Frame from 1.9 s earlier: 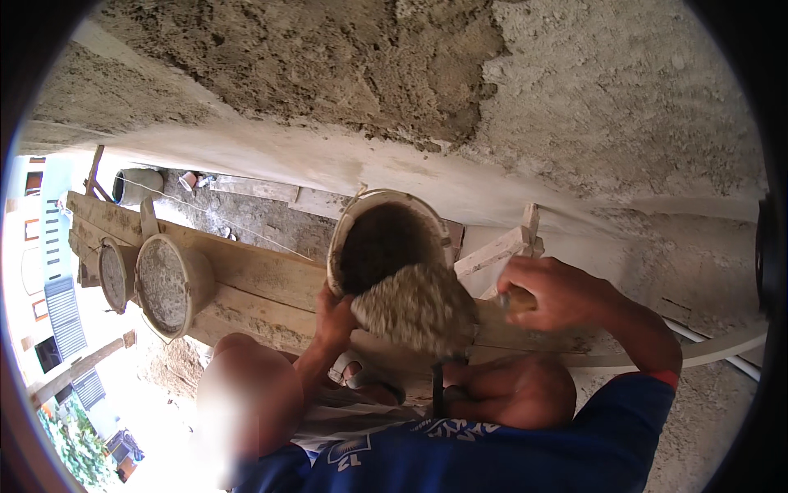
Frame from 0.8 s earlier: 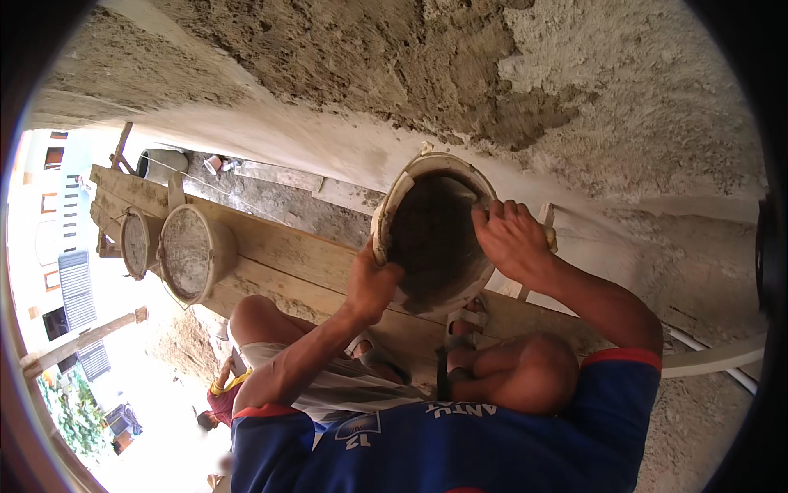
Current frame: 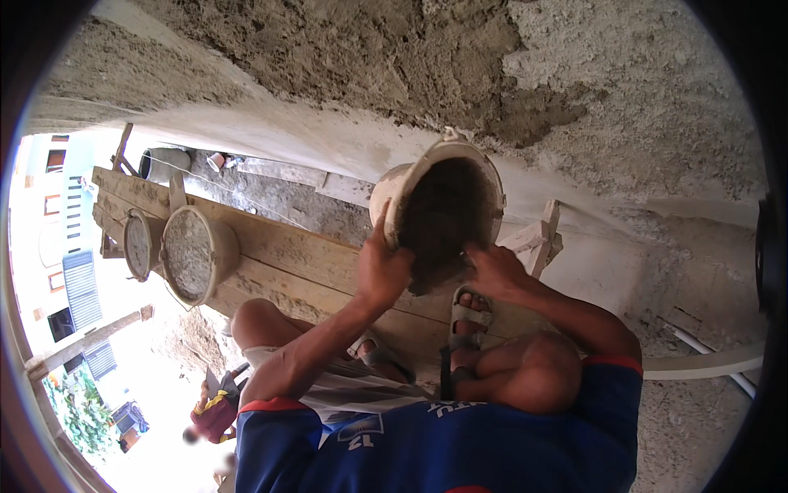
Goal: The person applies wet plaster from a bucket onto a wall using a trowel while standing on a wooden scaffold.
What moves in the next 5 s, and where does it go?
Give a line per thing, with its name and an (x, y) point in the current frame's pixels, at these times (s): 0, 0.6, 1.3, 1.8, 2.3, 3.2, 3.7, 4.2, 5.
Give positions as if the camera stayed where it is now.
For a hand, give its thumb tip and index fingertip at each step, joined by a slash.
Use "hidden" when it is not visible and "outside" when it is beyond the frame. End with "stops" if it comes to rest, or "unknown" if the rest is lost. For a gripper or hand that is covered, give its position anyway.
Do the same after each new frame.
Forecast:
mortar-coated plastic bucket: (441, 216) (445, 212) (438, 236) (445, 227) (444, 221) (427, 216) (399, 218) (413, 219) (378, 203)
wooden-handled metal trowel: (463, 250) (474, 244) (554, 243) (539, 242) (483, 230) (465, 227) (478, 363) (644, 189) (406, 225)
left hand: (403, 251)/(387, 199) (403, 253)/(406, 222) (400, 272)/(402, 243) (405, 261)/(407, 230) (401, 250)/(396, 191) (381, 252)/(384, 225) (361, 251)/(362, 223) (373, 249)/(376, 223) (343, 253)/(335, 209)
right hand: (476, 273)/(472, 252) (499, 265)/(501, 245) (595, 258)/(590, 229) (594, 275)/(581, 248) (504, 253)/(494, 235) (490, 253)/(493, 232) (557, 359)/(546, 317) (668, 233)/(660, 195) (422, 251)/(421, 230)

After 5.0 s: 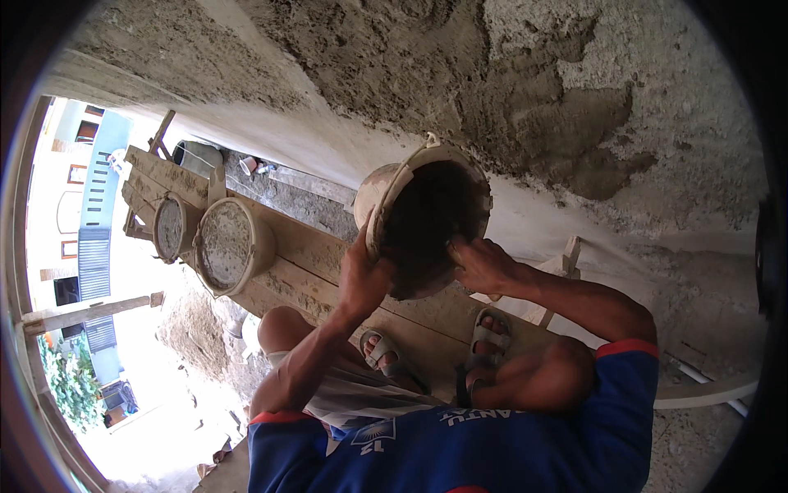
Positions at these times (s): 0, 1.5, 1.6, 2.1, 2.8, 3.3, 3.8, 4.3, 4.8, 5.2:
mortar-coated plastic bucket: (426, 219) (461, 236) (457, 236) (450, 219) (384, 273) (397, 280) (379, 300) (356, 270) (373, 177) (485, 235)
wooden-handled metal trowel: (446, 244) (481, 271) (473, 276) (478, 236) (426, 272) (600, 342) (462, 341) (408, 383) (550, 229) (571, 319)
left hand: (389, 261)/(386, 220) (432, 268)/(426, 215) (432, 272)/(423, 221) (413, 257)/(411, 229) (357, 313)/(352, 288) (353, 351)/(346, 312) (307, 412)/(296, 342) (180, 371)/(204, 277) (167, 328)/(195, 227) (279, 384)/(277, 295)
right hand: (458, 269)/(458, 250) (485, 283)/(483, 269) (473, 287)/(469, 270) (500, 260)/(500, 239) (576, 270)/(544, 212) (679, 402)/(653, 359) (460, 378)/(462, 308) (523, 442)/(439, 352) (652, 352)/(578, 251) (631, 399)/(584, 312)

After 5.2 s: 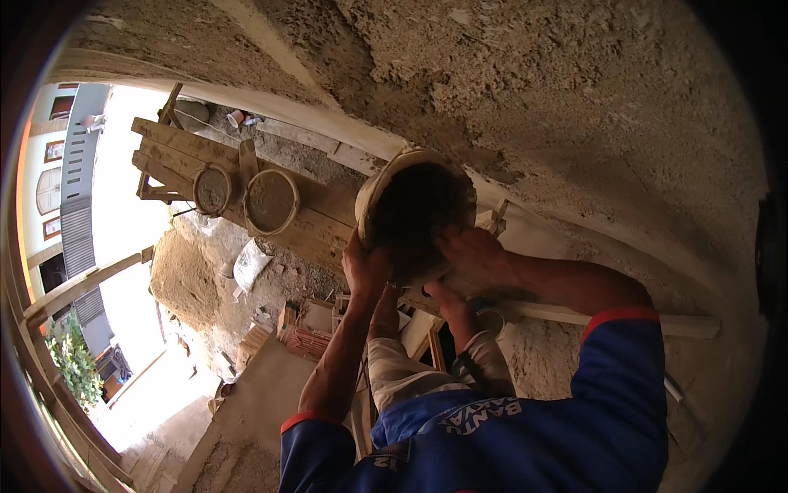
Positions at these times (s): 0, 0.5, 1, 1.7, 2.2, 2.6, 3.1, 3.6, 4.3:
mortar-coated plastic bucket: (416, 217) (431, 228) (449, 225) (464, 218) (457, 212) (450, 220) (453, 208) stops
wooden-handled metal trowel: (436, 234) hidden hidden (470, 237) (475, 263) (565, 218) (482, 238) (455, 228) (460, 213)
left hand: (380, 243)/(371, 227) (406, 264)/(393, 233) (418, 256)/(414, 219) (437, 227)/(437, 213) (431, 223)/(433, 211) (429, 225)/(430, 216) (428, 220)/(430, 206) (426, 212)/(432, 199) (428, 210)/(434, 201)
right hand: (456, 257)/(439, 233) (480, 237)/(476, 221) (459, 275)/(462, 266) (472, 250)/(476, 241) (501, 284)/(503, 272) (559, 235)/(570, 223) (484, 258)/(482, 254) (451, 243)/(453, 234) (461, 237)/(461, 232)

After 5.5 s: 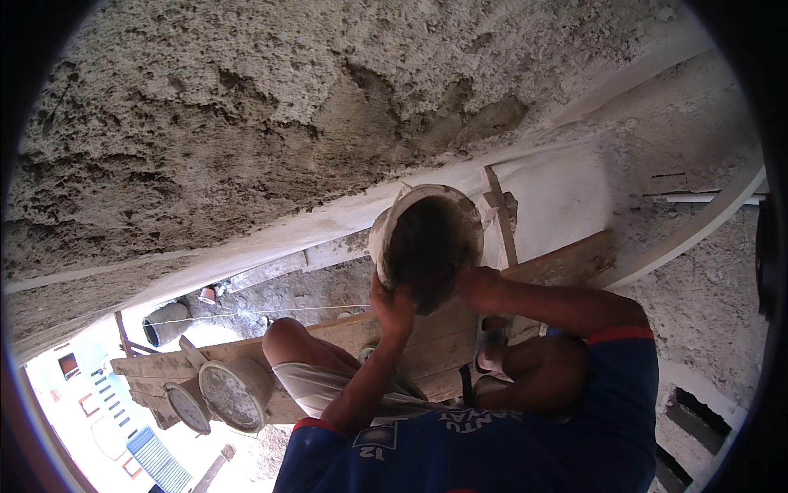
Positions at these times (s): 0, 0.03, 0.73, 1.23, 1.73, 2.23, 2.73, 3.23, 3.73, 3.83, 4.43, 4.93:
mortar-coated plastic bucket: (426, 246) (427, 248) (435, 249) (430, 250) (419, 229) (417, 240) (383, 254) (374, 250) (381, 249) (385, 249) (396, 252) (397, 254)
wooden-handled metal trowel: (456, 271) (456, 272) (461, 239) (441, 286) (449, 255) (491, 217) (579, 301) (546, 234) (493, 225) (485, 233) (402, 256) (418, 255)
left hand: (404, 282)/(393, 260) (404, 283)/(393, 260) (404, 289)/(393, 253) (416, 300)/(395, 264) (398, 281)/(387, 258) (396, 281)/(388, 257) (359, 288)/(351, 269) (351, 290)/(339, 264) (359, 288)/(349, 270) (362, 287)/(353, 270) (359, 278)/(356, 265) (363, 280)/(360, 262)
right hand: (471, 292)/(472, 286) (472, 295)/(470, 289) (482, 268)/(482, 265) (441, 308)/(431, 290) (473, 297)/(465, 289) (472, 254)/(468, 235) (538, 275)/(553, 273) (504, 227)/(512, 218) (473, 233)/(470, 236) (461, 253)/(463, 252) (431, 271)/(421, 257) (443, 271)/(432, 256)

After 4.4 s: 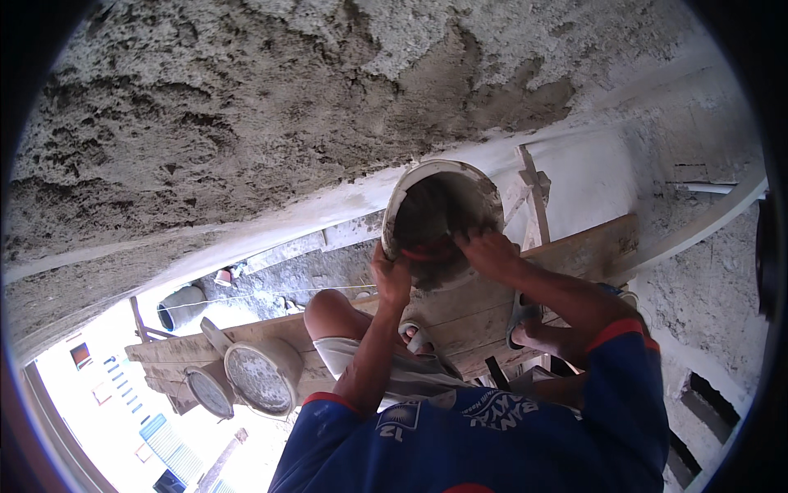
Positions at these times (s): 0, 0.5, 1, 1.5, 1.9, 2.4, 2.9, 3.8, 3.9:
mortar-coated plastic bucket: (442, 224) (444, 227) (448, 229) (439, 221) (438, 229) (437, 231) (405, 234) (417, 228) (421, 225)
wooden-handled metal trowel: (446, 229) (461, 229) (456, 205) (475, 237) (465, 227) (456, 261) (456, 208) (563, 200) (574, 221)
left hand: (405, 250)/(401, 237) (410, 252)/(406, 235) (413, 256)/(411, 237) (413, 249)/(406, 233) (419, 258)/(403, 234) (414, 267)/(402, 247) (393, 270)/(380, 247) (393, 262)/(380, 242) (396, 262)/(383, 242)
right hand: (475, 244)/(465, 231) (486, 245)/(475, 230) (493, 237)/(486, 223) (488, 252)/(480, 241) (479, 252)/(479, 247) (460, 274)/(454, 275) (496, 258)/(462, 241) (518, 205)/(533, 196) (526, 219)/(542, 209)

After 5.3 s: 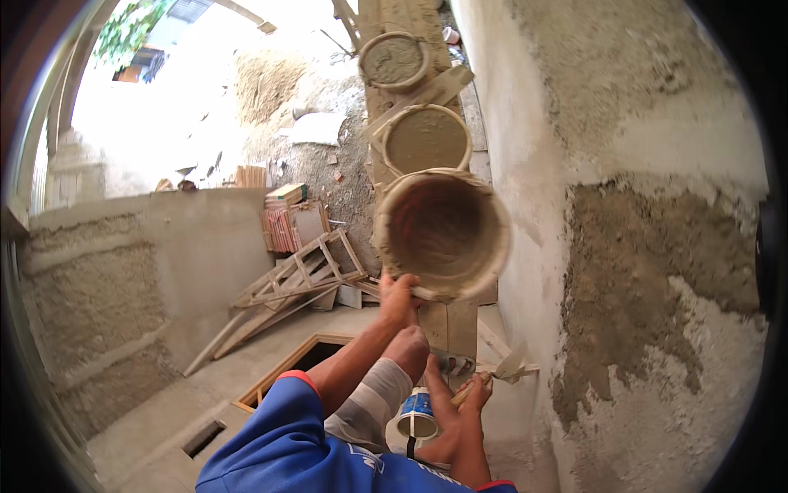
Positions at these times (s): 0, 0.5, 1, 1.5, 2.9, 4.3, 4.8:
mortar-coated plastic bucket: (441, 234) (336, 281) (252, 189) hidden hidden hidden hidden
wooden-handled metal trowel: (495, 372) (499, 361) (496, 344) (499, 385) (440, 478) (306, 402) (273, 315)
mortar-coated plastic bucket: (426, 142) (426, 142) (426, 142) (426, 142) (434, 182) (476, 352) (453, 366)
left hand: (415, 281)/(405, 265) (332, 303)/(328, 305) (248, 230)/(242, 250) (367, 203)/(351, 194) (419, 165)/(411, 175) (474, 361)/(473, 355) (444, 373)/(448, 371)
right hand: (475, 374)/(482, 371) (480, 375)/(487, 371) (477, 362)/(484, 356) (473, 398)/(480, 397) (413, 477)/(421, 476) (297, 397)/(293, 392) (264, 308)/(261, 302)

